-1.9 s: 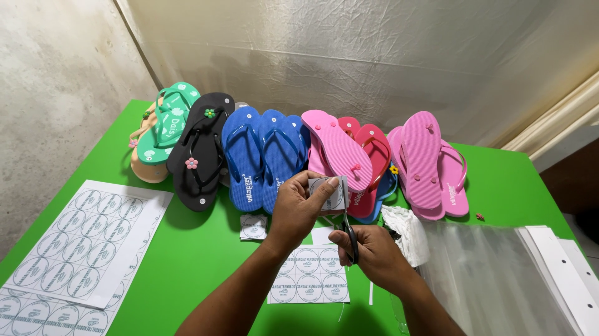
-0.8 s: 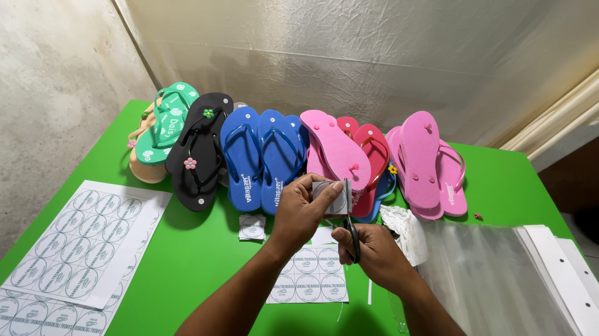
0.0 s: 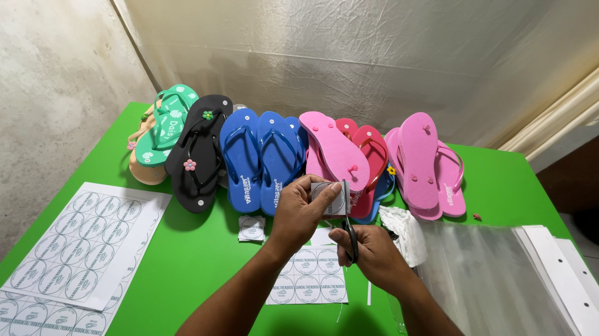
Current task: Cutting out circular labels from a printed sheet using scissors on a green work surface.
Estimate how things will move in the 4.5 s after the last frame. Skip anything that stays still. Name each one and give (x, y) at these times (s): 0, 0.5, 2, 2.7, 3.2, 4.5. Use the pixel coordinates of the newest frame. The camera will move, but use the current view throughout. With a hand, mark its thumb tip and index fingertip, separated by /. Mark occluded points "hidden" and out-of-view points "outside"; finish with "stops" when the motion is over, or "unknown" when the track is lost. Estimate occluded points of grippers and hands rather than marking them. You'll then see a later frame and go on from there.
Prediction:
black-handled scissors: (349, 229) (348, 228) (414, 203) (419, 204) (410, 204) (380, 240)
small square printed label: (329, 199) (330, 198) (358, 192) (357, 207) (353, 195) (297, 153)
left hand: (337, 187)/(333, 192) (337, 187)/(332, 192) (337, 182)/(334, 181) (356, 244)/(349, 218) (343, 199)/(340, 196) (289, 162)/(282, 160)
right hand: (331, 231)/(342, 262) (329, 232)/(340, 263) (366, 204)/(387, 195) (373, 198)/(396, 191) (364, 204)/(384, 193) (356, 242)/(361, 239)

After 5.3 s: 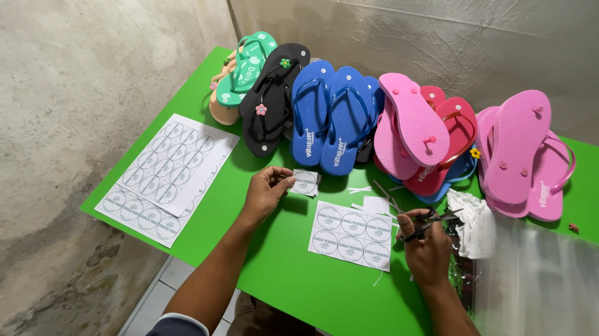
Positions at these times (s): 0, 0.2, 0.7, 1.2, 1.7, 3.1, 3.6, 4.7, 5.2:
black-handled scissors: (427, 221) (427, 222) (427, 221) (426, 222) (425, 222) (437, 222) (439, 229) (455, 224) (455, 230)
printed sheet of six circular labels: (351, 235) (351, 235) (351, 235) (351, 235) (351, 235) (352, 239) (380, 219) (403, 199) (393, 195)
left hand: (294, 180)/(292, 176) (300, 179)/(295, 176) (314, 190)/(300, 176) (324, 193)/(316, 173) (317, 192)/(314, 179) (349, 251)/(340, 207) (369, 223)/(373, 198) (405, 225)/(403, 221) (396, 215)/(393, 209)
right hand: (402, 219)/(408, 219) (401, 219)/(407, 220) (400, 222)/(405, 220) (400, 220)/(405, 220) (400, 221)/(406, 220) (409, 213)/(412, 213) (395, 213)/(409, 212) (431, 217)/(455, 220) (430, 218)/(446, 219)

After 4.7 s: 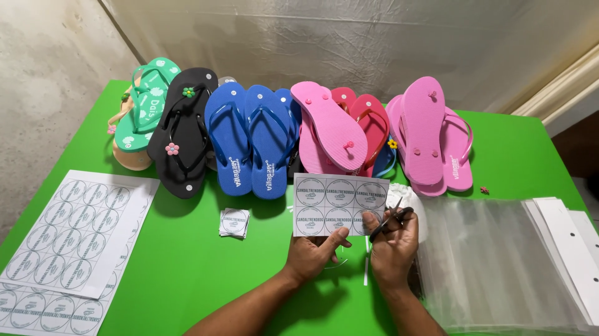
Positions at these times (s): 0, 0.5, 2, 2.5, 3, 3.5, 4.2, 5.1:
black-handled scissors: (390, 217) (391, 225) (349, 203) (352, 203) (352, 201) stops
printed sheet of six circular labels: (340, 205) (329, 204) (308, 128) (320, 136) stops
left hand: (346, 232)/(345, 227) (336, 224)/(333, 217) (316, 145)/(299, 123) (327, 153)/(316, 131) stops
right hand: (369, 217)/(390, 214) (367, 220)/(381, 216) (340, 215)/(334, 230) (344, 212)/(339, 232) (345, 208)/(341, 233) (344, 206)/(341, 233) (344, 206)/(343, 236) (338, 208)/(345, 239)

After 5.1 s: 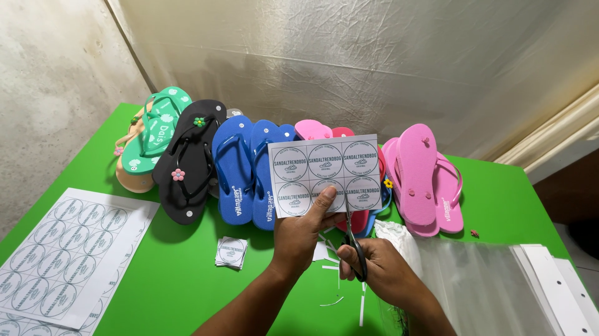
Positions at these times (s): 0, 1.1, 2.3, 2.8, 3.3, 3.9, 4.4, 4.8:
black-handled scissors: (351, 237) (348, 236) (356, 237) (355, 237) (353, 237) (363, 239) stops
printed sheet of six circular labels: (325, 176) (320, 176) (333, 182) (332, 182) (329, 184) (341, 192) stops
left hand: (333, 194)/(320, 173) (331, 193)/(316, 174) (342, 197)/(332, 181) (341, 197)/(330, 180) (340, 196)/(328, 180) (351, 205)/(340, 186) stops

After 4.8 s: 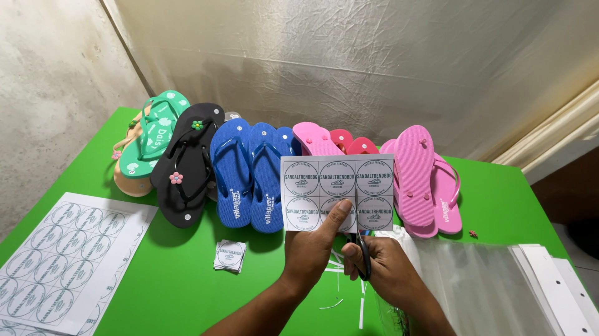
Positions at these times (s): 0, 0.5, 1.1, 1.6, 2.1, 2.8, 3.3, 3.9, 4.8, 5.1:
black-handled scissors: (360, 240) (358, 239) (357, 238) (362, 239) (363, 238) (362, 238) (371, 235) (358, 243) (374, 258) (363, 259)
printed sheet of six circular labels: (338, 193) (337, 192) (334, 193) (341, 198) (341, 198) (340, 197) (350, 195) (330, 205) (310, 199) (324, 215)
left hand: (347, 204)/(335, 187) (347, 204)/(333, 183) (344, 202)/(333, 186) (350, 207)/(336, 187) (350, 207)/(335, 186) (350, 207)/(334, 187) (254, 201)/(297, 173) (301, 182)/(306, 180) (309, 192)/(306, 181) (322, 207)/(323, 196)
right hand: (344, 245)/(350, 275) (342, 245)/(348, 275) (340, 245)/(347, 276) (348, 244)/(349, 271) (347, 243)/(352, 274) (345, 243)/(351, 275) (353, 242)/(358, 270) (343, 251)/(351, 279) (388, 280)/(361, 302) (361, 269)/(355, 295)

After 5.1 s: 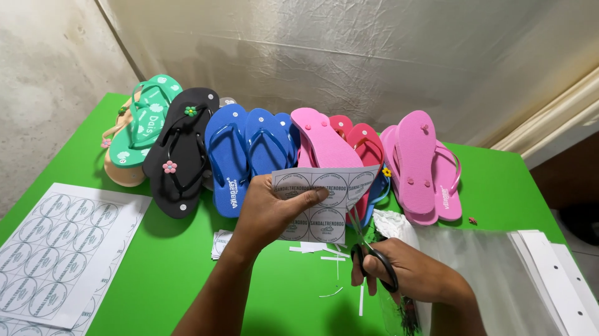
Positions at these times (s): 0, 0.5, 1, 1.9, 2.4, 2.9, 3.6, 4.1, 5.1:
black-handled scissors: (366, 248) (372, 249) (369, 241) (368, 233) (366, 229) (365, 227) stops
printed sheet of six circular labels: (326, 204) (331, 204) (341, 215) stops
left hand: (324, 195)/(324, 184) (329, 194)/(328, 184) (340, 204)/(339, 197) (339, 204)/(337, 197) (338, 201)/(336, 198) (339, 202)/(337, 197) (338, 202)/(334, 198) (338, 202)/(336, 198) (341, 205)/(341, 199)
right hand: (364, 259)/(357, 285) (379, 267)/(356, 286) (359, 243)/(356, 269) (357, 235)/(350, 259) (354, 235)/(349, 264) (353, 234)/(349, 266) (351, 234)/(354, 267) stops

